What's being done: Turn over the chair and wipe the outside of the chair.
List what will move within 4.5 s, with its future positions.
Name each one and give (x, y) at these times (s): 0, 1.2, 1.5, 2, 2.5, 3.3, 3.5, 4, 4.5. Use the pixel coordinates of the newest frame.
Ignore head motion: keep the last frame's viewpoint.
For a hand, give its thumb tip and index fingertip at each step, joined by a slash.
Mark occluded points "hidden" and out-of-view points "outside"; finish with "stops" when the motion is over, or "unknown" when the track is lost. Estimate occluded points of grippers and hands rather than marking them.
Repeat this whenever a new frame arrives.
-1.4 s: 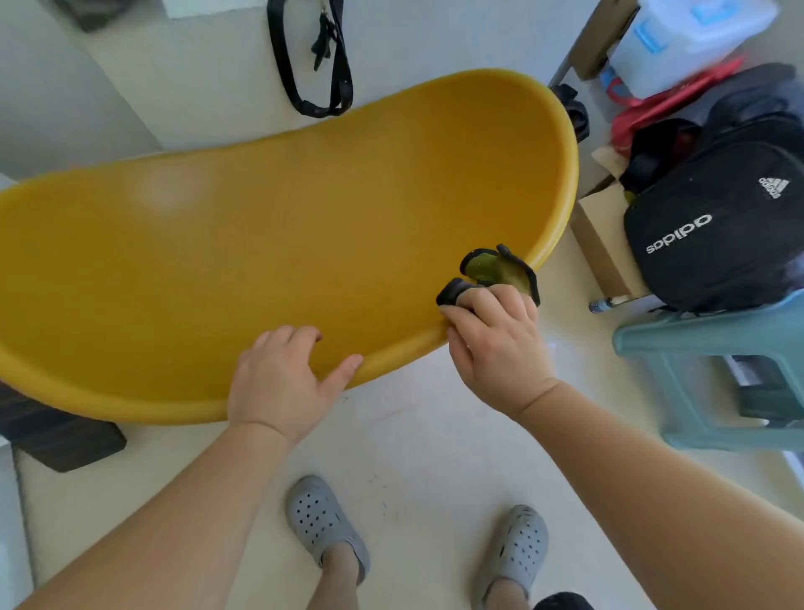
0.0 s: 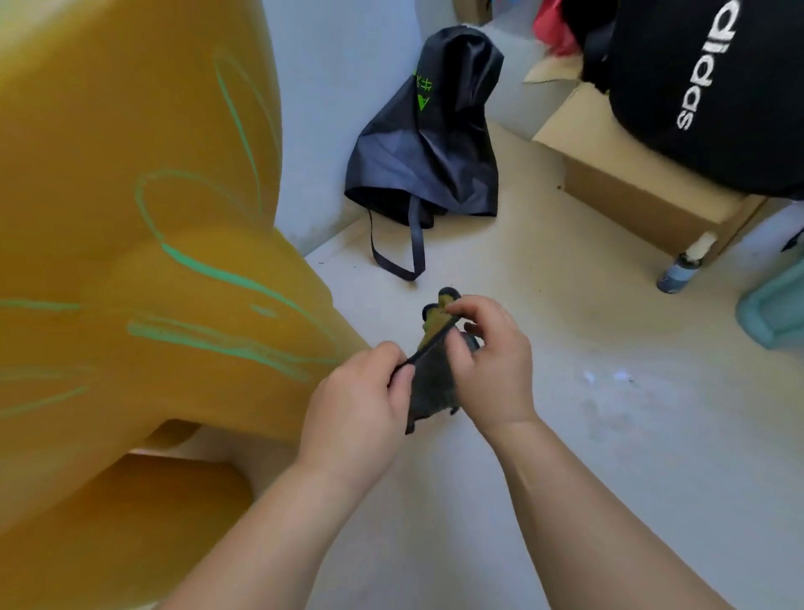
yellow plastic chair: (138, 302) (137, 304) (92, 392) (33, 443) (13, 546) outside (31, 558) (31, 558) outside
grey and green cleaning cloth: (433, 365) (353, 285) (322, 263) (278, 295) (207, 500) (306, 542) (327, 462) (329, 476) (278, 496)
left hand: (405, 364)/(398, 381) outside outside (52, 80)/outside outside outside/(42, 102) outside/(33, 97) outside/(14, 89) outside
right hand: (453, 329)/(446, 312) (249, 220)/(266, 172) (115, 284)/(179, 136) (128, 325)/(225, 227) outside/(162, 313) unknown

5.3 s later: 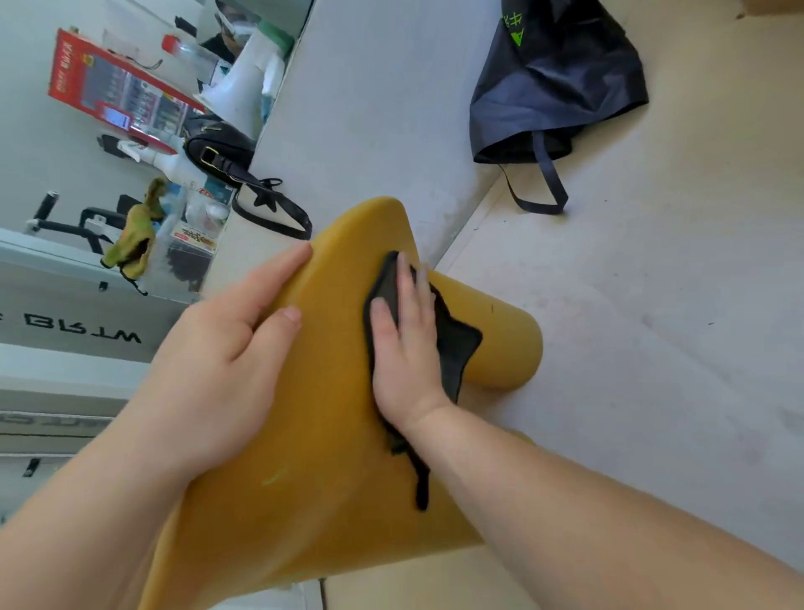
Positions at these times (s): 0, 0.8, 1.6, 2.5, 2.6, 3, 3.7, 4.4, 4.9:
yellow plastic chair: hidden (341, 419) (351, 401) (335, 378) (311, 384) (276, 416) (303, 382) (312, 372) (300, 383)
grey and green cleaning cloth: (433, 346) (432, 306) (453, 243) (406, 259) (412, 301) (363, 341) (400, 267) (415, 265) (401, 319)
right hand: (377, 291)/(405, 245) (391, 208)/(407, 199) (382, 193)/(392, 176) (347, 219)/(378, 176) (334, 259)/(364, 203) (292, 340)/(305, 273) (330, 227)/(338, 174) (349, 218)/(343, 169) (336, 280)/(346, 225)

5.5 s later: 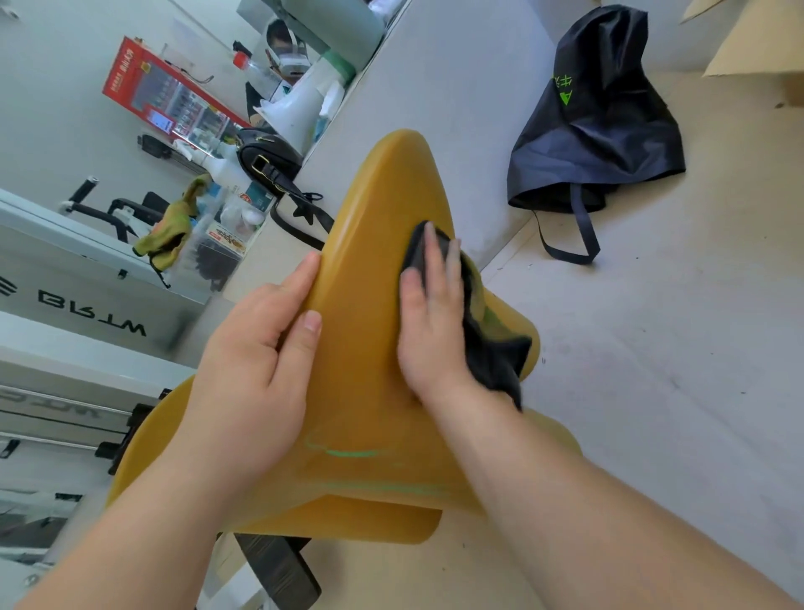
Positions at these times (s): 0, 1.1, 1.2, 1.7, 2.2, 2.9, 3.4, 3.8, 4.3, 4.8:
yellow plastic chair: (358, 384) (395, 376) (396, 382) (366, 402) (359, 403) (372, 402) (363, 401) (347, 422) (328, 454) (352, 427)
grey and green cleaning cloth: (467, 321) (514, 346) (545, 376) (541, 397) (500, 372) (527, 330) (507, 334) (446, 328) (432, 367) (503, 409)
left hand: (311, 310)/(308, 246) (367, 176)/(368, 134) (364, 175)/(363, 137) (290, 356)/(289, 295) (291, 350)/(288, 295) (340, 260)/(339, 208) (327, 264)/(336, 211) (321, 265)/(328, 210) (287, 357)/(287, 296) (287, 357)/(288, 298)
right hand: (413, 262)/(432, 214) (473, 334)/(473, 306) (482, 353)/(487, 322) (470, 382)/(486, 342) (415, 385)/(434, 320) (467, 310)/(469, 263) (406, 342)/(437, 268) (336, 325)/(370, 238) (308, 391)/(363, 295) (393, 401)/(453, 335)

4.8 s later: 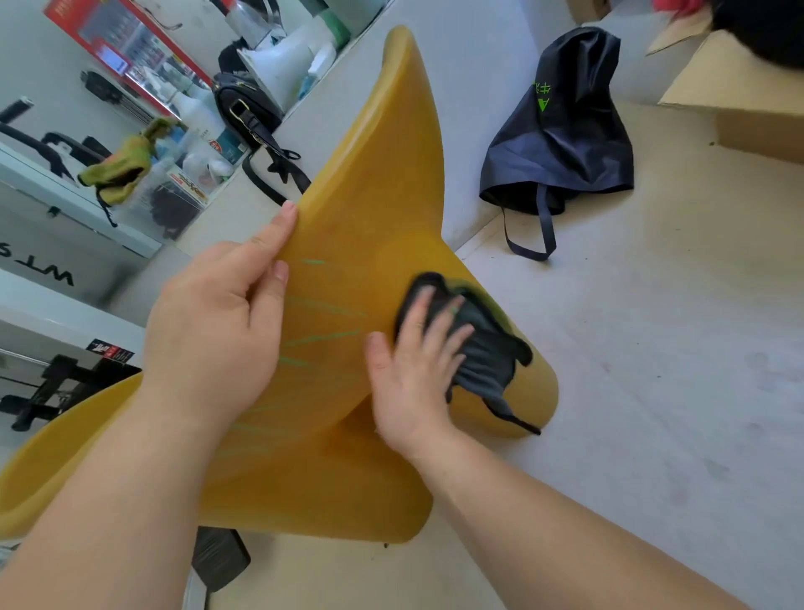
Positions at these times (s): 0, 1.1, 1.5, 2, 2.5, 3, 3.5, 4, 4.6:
yellow plastic chair: (333, 340) (359, 339) (376, 321) (384, 314) (372, 322) (339, 320) (325, 321) (342, 327) (324, 332)
grey and green cleaning cloth: (471, 346) (505, 328) (524, 328) (523, 312) (510, 210) (425, 281) (406, 336) (447, 281) (411, 243)
left hand: (276, 262)/(285, 202) (358, 152)/(365, 102) (361, 145)/(366, 90) (362, 142)/(367, 87) (341, 124)/(370, 96) (302, 150)/(341, 133) (258, 173)/(321, 162) (248, 176)/(317, 169) (274, 188)/(319, 164)
right hand: (372, 325)/(430, 280) (439, 298)/(472, 271) (481, 290)/(507, 276) (469, 275)/(488, 251) (434, 195)/(443, 168) (332, 303)/(370, 224) (280, 364)/(345, 280) (411, 285)/(375, 247) (374, 159)/(402, 110)

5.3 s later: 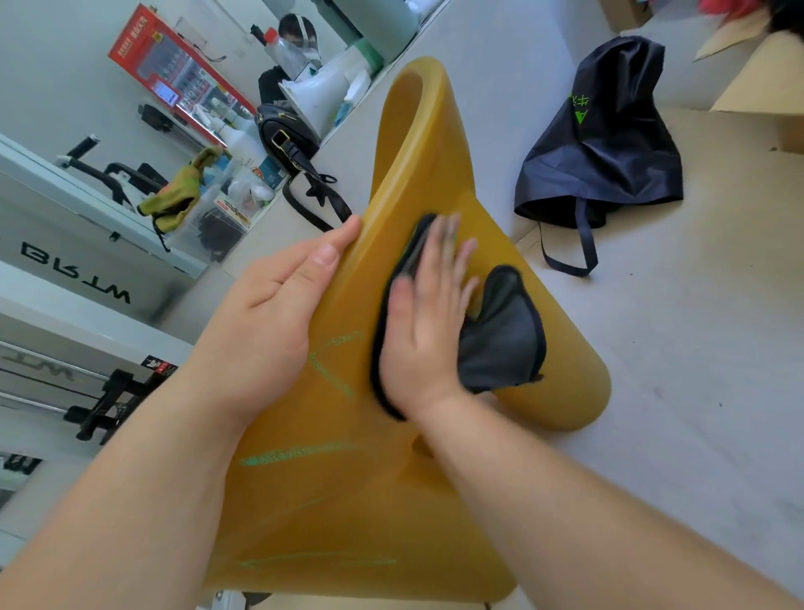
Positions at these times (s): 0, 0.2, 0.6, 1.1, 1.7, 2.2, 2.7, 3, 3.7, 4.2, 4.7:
yellow plastic chair: (358, 377) (371, 374) (362, 382) (352, 391) (350, 401) (356, 379) (326, 411) (345, 415) (380, 379) (373, 385) (372, 386)
grey and green cleaning cloth: (471, 327) (452, 435) (463, 356) (455, 331) (465, 305) (423, 392) (403, 418) (470, 339) (492, 309) (478, 369) (461, 403)
left hand: (326, 238)/(367, 208) (329, 245)/(364, 211) (336, 255)/(360, 210) (330, 258)/(359, 214) (332, 266)/(360, 219) (335, 270)/(349, 208) (239, 411)/(268, 362) (314, 325)/(327, 269) (349, 254)/(373, 207) (347, 253)/(369, 203) (348, 254)/(367, 199)
right hand: (408, 273)/(446, 223) (411, 390)/(449, 355) (400, 323)/(438, 272) (369, 287)/(412, 224) (364, 253)/(398, 185) (384, 354)/(432, 317) (372, 405)/(419, 355) (383, 276)/(423, 213) (414, 224)/(439, 157) (403, 304)/(436, 237) (393, 330)/(435, 274)

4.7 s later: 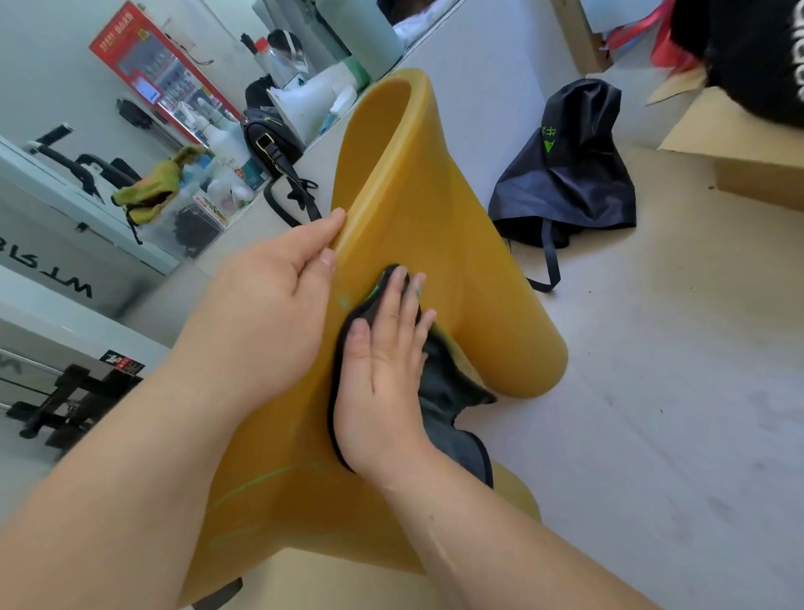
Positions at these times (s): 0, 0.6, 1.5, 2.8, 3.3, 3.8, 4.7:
yellow plastic chair: (339, 365) (344, 364) (318, 374) (313, 377) (311, 369) (323, 328) (155, 554)
grey and green cleaning cloth: (421, 384) (419, 370) (408, 407) (417, 400) (418, 433) (429, 440) (294, 557)
left hand: (324, 241)/(344, 194) (324, 245)/(347, 203) (285, 324)/(304, 268) (281, 330)/(292, 274) (272, 349)/(281, 289) (269, 355)/(276, 301) (70, 590)/(71, 526)
right hand: (362, 315)/(403, 266) (340, 319)/(378, 252) (375, 337)/(418, 300) (381, 301)/(417, 275) (349, 355)/(407, 311) (370, 415)/(414, 376) (185, 555)/(255, 438)

